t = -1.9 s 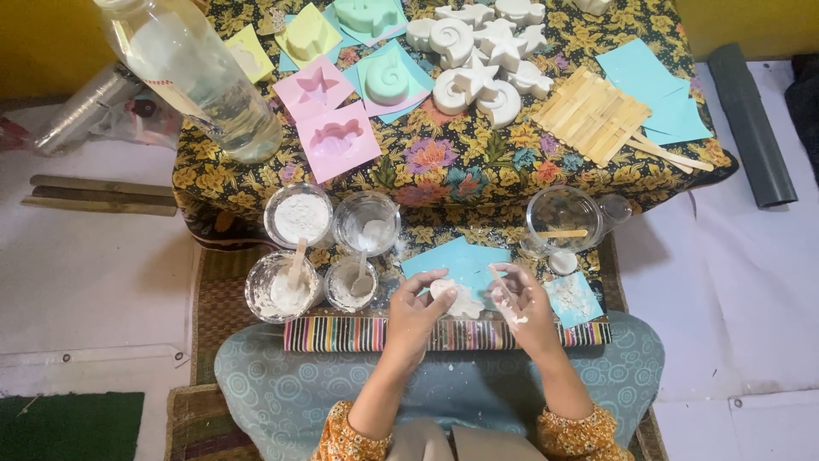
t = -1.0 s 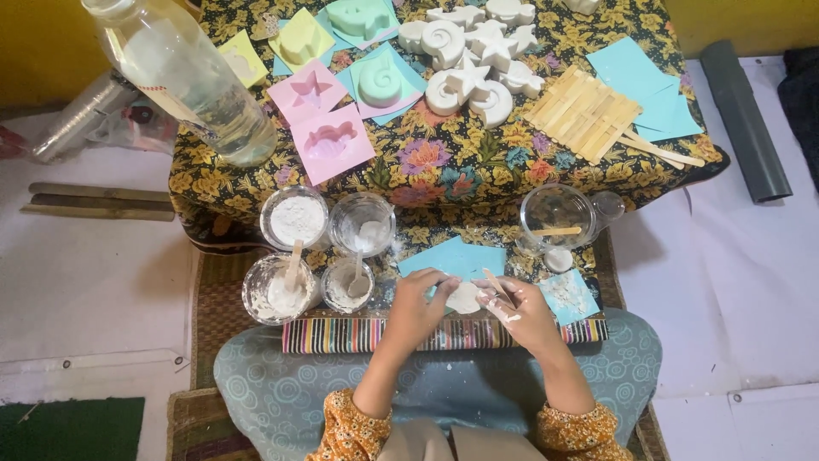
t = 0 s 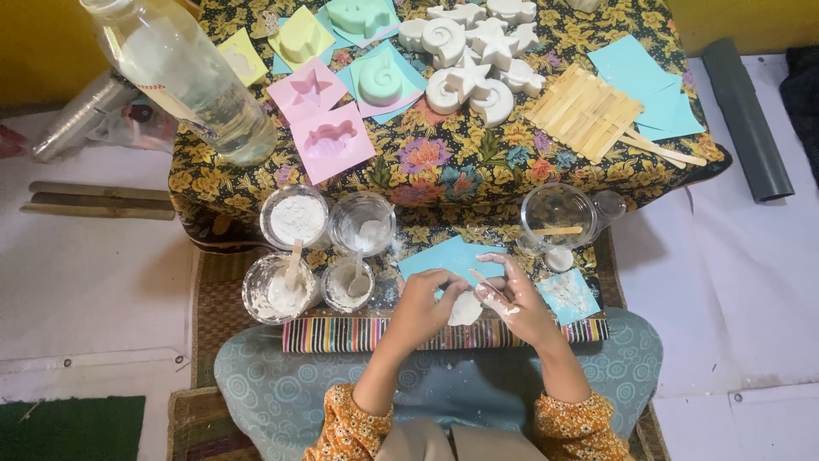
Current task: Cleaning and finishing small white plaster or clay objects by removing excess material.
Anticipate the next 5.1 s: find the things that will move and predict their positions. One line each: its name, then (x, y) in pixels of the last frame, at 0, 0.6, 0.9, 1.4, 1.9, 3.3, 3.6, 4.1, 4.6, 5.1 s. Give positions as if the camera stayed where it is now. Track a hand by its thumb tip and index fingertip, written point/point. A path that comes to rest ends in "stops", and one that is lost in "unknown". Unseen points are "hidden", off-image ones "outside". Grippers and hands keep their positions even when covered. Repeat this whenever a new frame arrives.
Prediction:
white plaster fish figure: (465, 306) (459, 278) (460, 277) (461, 284) (462, 285) (451, 302) (448, 302) (446, 287) (448, 292) (450, 294)
plaster-tipped wooden craft stick: (486, 284) (482, 277) (470, 285) (479, 277) (488, 266) (482, 275) (481, 292) (479, 292) (491, 272) (483, 283)
left hand: (465, 282)/(470, 287) (459, 285)/(451, 266) (461, 287)/(452, 268) (460, 291)/(452, 269) (459, 298)/(455, 274) (437, 305)/(445, 287) (435, 304)/(443, 286) (442, 295)/(442, 271) (445, 297)/(444, 275) (448, 299)/(446, 277)
right hand: (478, 287)/(474, 261) (488, 284)/(480, 278) (474, 293)/(474, 293) (483, 286)/(483, 285) (496, 276)/(496, 278) (496, 281)/(496, 288) (486, 295)/(491, 300) (488, 299)/(486, 302) (504, 281)/(504, 288) (491, 287)/(490, 293)

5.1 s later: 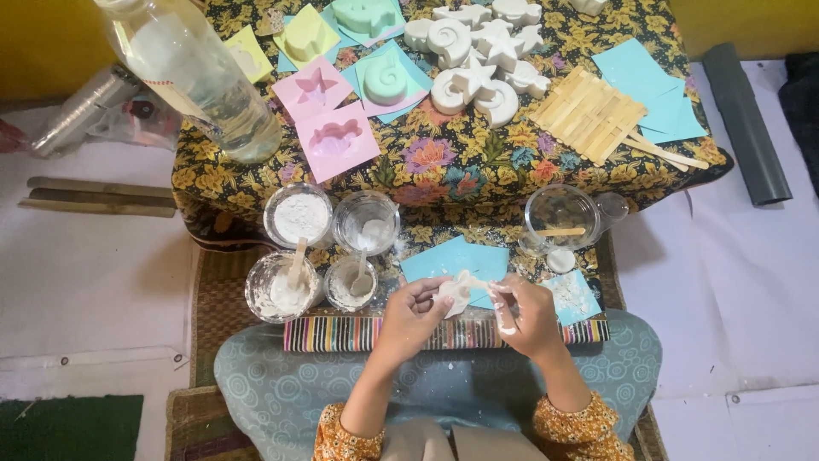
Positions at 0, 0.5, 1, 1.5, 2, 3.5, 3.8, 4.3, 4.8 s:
white plaster fish figure: (454, 295) (454, 279) (483, 281) (458, 276) (452, 261) (525, 156) (497, 46) (484, 44) (480, 42)
plaster-tipped wooden craft stick: (486, 284) (476, 288) (502, 291) (507, 268) (505, 279) stops
left hand: (452, 300)/(450, 278) (448, 277)/(442, 277) (440, 268)/(461, 271) (444, 283)/(450, 267) (447, 272)/(444, 266) (435, 299)/(436, 278) (423, 312)/(428, 307) (410, 307)/(417, 300) (412, 307)/(420, 298)
right hand: (494, 289)/(493, 295) (458, 299)/(458, 275) (493, 287)/(491, 269) (504, 269)/(505, 259) (455, 302)/(466, 270) (552, 154)/(558, 136) (522, 54)/(520, 30) (498, 56)/(501, 38) (497, 52)/(501, 23)

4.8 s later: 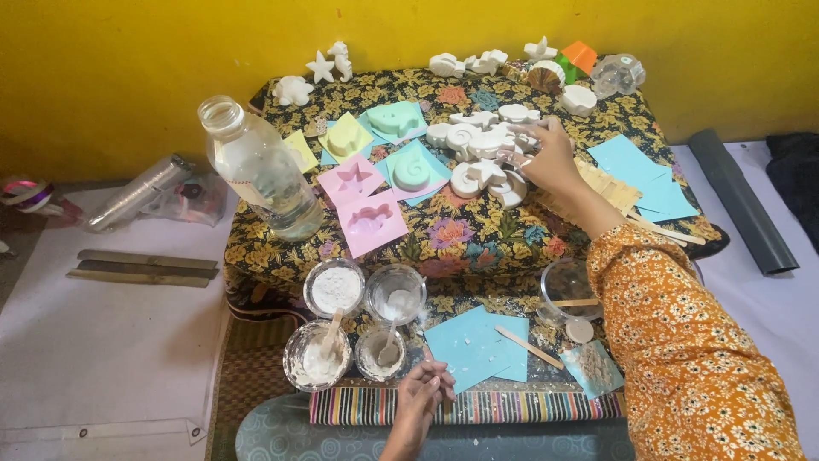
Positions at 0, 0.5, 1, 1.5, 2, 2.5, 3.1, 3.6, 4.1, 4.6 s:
left hand: (437, 377)/(445, 368) (457, 362)/(469, 365) (481, 359)/(484, 352) (466, 352)/(473, 361) (462, 350)/(462, 357) (470, 355)/(473, 340) (460, 372)/(455, 358) (458, 377)/(449, 365) (457, 365)/(457, 367) (567, 371)/(566, 354)
right hand: (507, 150)/(509, 128) (539, 287)/(540, 277) (489, 360)/(483, 325) (486, 376)/(490, 336) (482, 377)/(479, 342) (485, 368)/(484, 335) (503, 349)/(497, 336) (464, 350)/(466, 333) (571, 363)/(568, 351) (595, 375)/(592, 360)

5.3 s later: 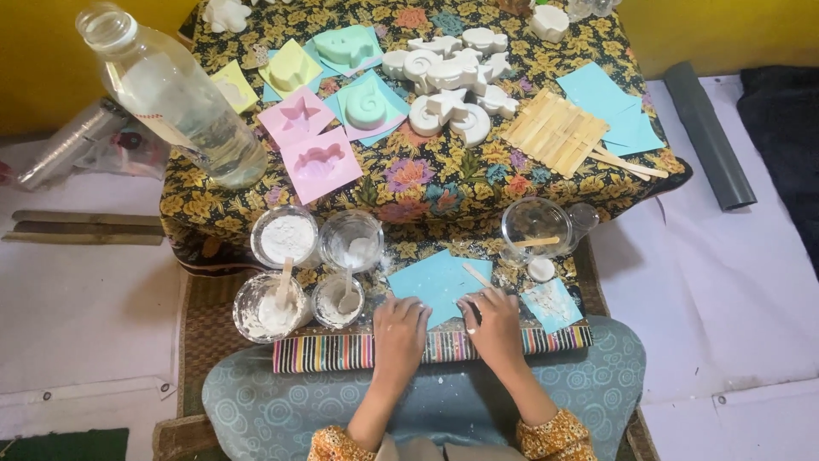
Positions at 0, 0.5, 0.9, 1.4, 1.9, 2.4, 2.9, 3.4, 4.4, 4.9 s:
plaster-tipped wooden craft stick: (484, 280) (484, 280) (484, 280) (475, 253) (484, 267) stops
green and pink spiral shell mold: (366, 108) (366, 108) (366, 108) (366, 108) (366, 108) (366, 108) (374, 112) (372, 114) (465, 270) (452, 283)
blue paper square: (366, 110) (366, 110) (366, 110) (366, 110) (366, 110) (366, 110) (368, 114) (367, 114) (462, 263) (445, 282)
blue paper square with plaster specks: (431, 288) (431, 288) (431, 288) (418, 290) (404, 289) stops
left hand: (428, 312)/(425, 310) (518, 308)/(513, 313) (470, 325)/(466, 308) (407, 328)/(408, 317) (409, 333)/(407, 317) (402, 332)/(407, 327) (395, 329)/(401, 329) (392, 327)/(399, 329) (399, 325)/(428, 285) (442, 316)/(440, 284)
right hand: (459, 305)/(462, 299) (548, 311)/(545, 298) (499, 300)/(508, 287) (488, 270)/(497, 264) (467, 297)/(463, 284) (374, 91)/(380, 92) (351, 103)/(386, 93) (362, 102)/(383, 84) (471, 267)/(473, 246) (458, 283)/(466, 253)

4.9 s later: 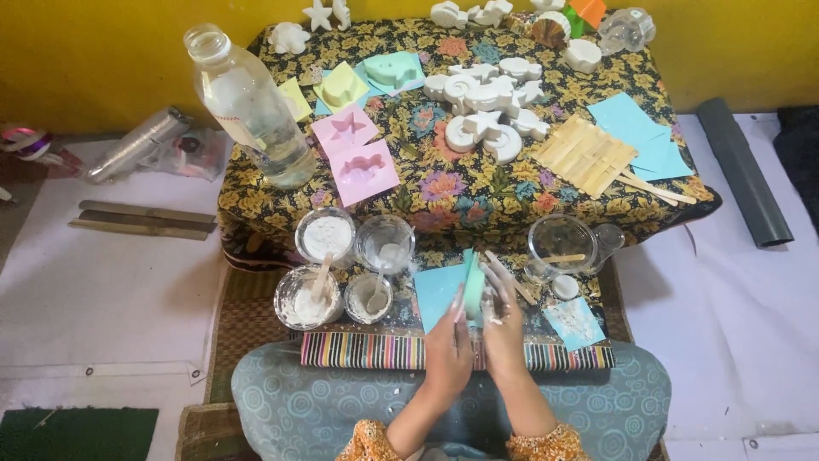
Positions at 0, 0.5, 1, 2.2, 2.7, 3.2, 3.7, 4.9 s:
green and pink spiral shell mold: (475, 288) (493, 312) (533, 309) (469, 303) (465, 301) (465, 301) (459, 289) (456, 291)
white plaster spiral shell: hidden hidden (535, 310) (470, 300) (466, 298) (464, 294) (475, 291) (483, 310)
blue paper square: (468, 286) (481, 290) (456, 284) (445, 264) stops
left hand: (464, 317)/(463, 288) (470, 326)/(482, 304) (425, 297)/(440, 298) (441, 293)/(453, 306) (436, 294)/(442, 291) (438, 293)/(446, 295) (446, 293)/(448, 290) (434, 281)/(445, 279)
right hand: (481, 287)/(489, 261) (517, 298)/(484, 283) (557, 312)/(530, 288) (495, 288)/(493, 280) (488, 278)/(480, 281) (478, 275)/(475, 272) (467, 296)/(486, 273) (492, 314)/(492, 311)

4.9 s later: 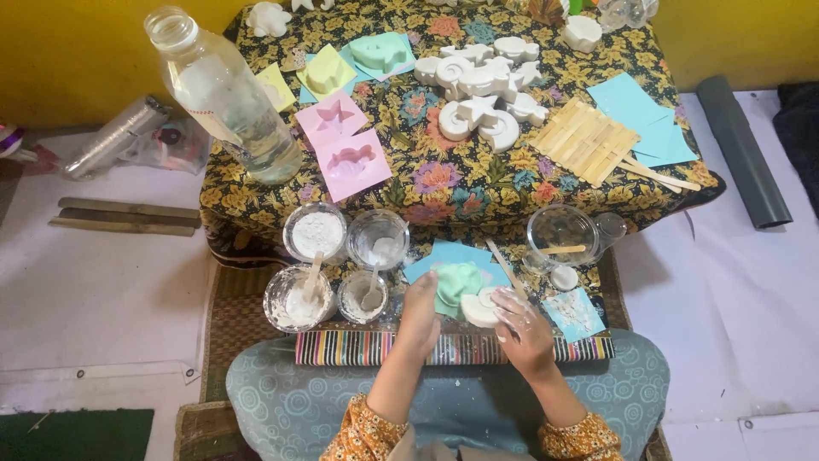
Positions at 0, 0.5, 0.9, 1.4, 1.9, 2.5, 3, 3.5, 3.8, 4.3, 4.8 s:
plaster-tipped wooden craft stick: (507, 268) (507, 268) (507, 268) (507, 268) (507, 268) (507, 268) (507, 268) (507, 268) (507, 268) (500, 262) (489, 292)
green and pink spiral shell mold: (454, 286) (447, 289) (452, 302) (458, 294) (465, 290) (411, 120) (402, 119) stops
white plaster spiral shell: (482, 307) (490, 295) (488, 293) (488, 293) (488, 293) (488, 293) (488, 293) (484, 295) (484, 297) (453, 295) (451, 293)
left hand: (431, 277)/(442, 274) (429, 282)/(431, 278) (455, 293)/(450, 277) (456, 294)/(458, 279) (455, 284)/(454, 272) (450, 304)/(458, 296) (450, 303)/(455, 292) (463, 304)/(461, 294) (457, 300)/(450, 283) (460, 301)/(447, 285) (458, 299)/(456, 286)
right hand: (492, 310)/(492, 308) (488, 297)/(497, 279) (489, 283)/(471, 275) (464, 293)/(481, 292) (475, 282)/(487, 267) (434, 95)/(421, 90) (402, 136)/(400, 103) (479, 303)/(495, 277) (491, 295)/(493, 281) (497, 285)/(510, 276) (497, 314)/(501, 312)

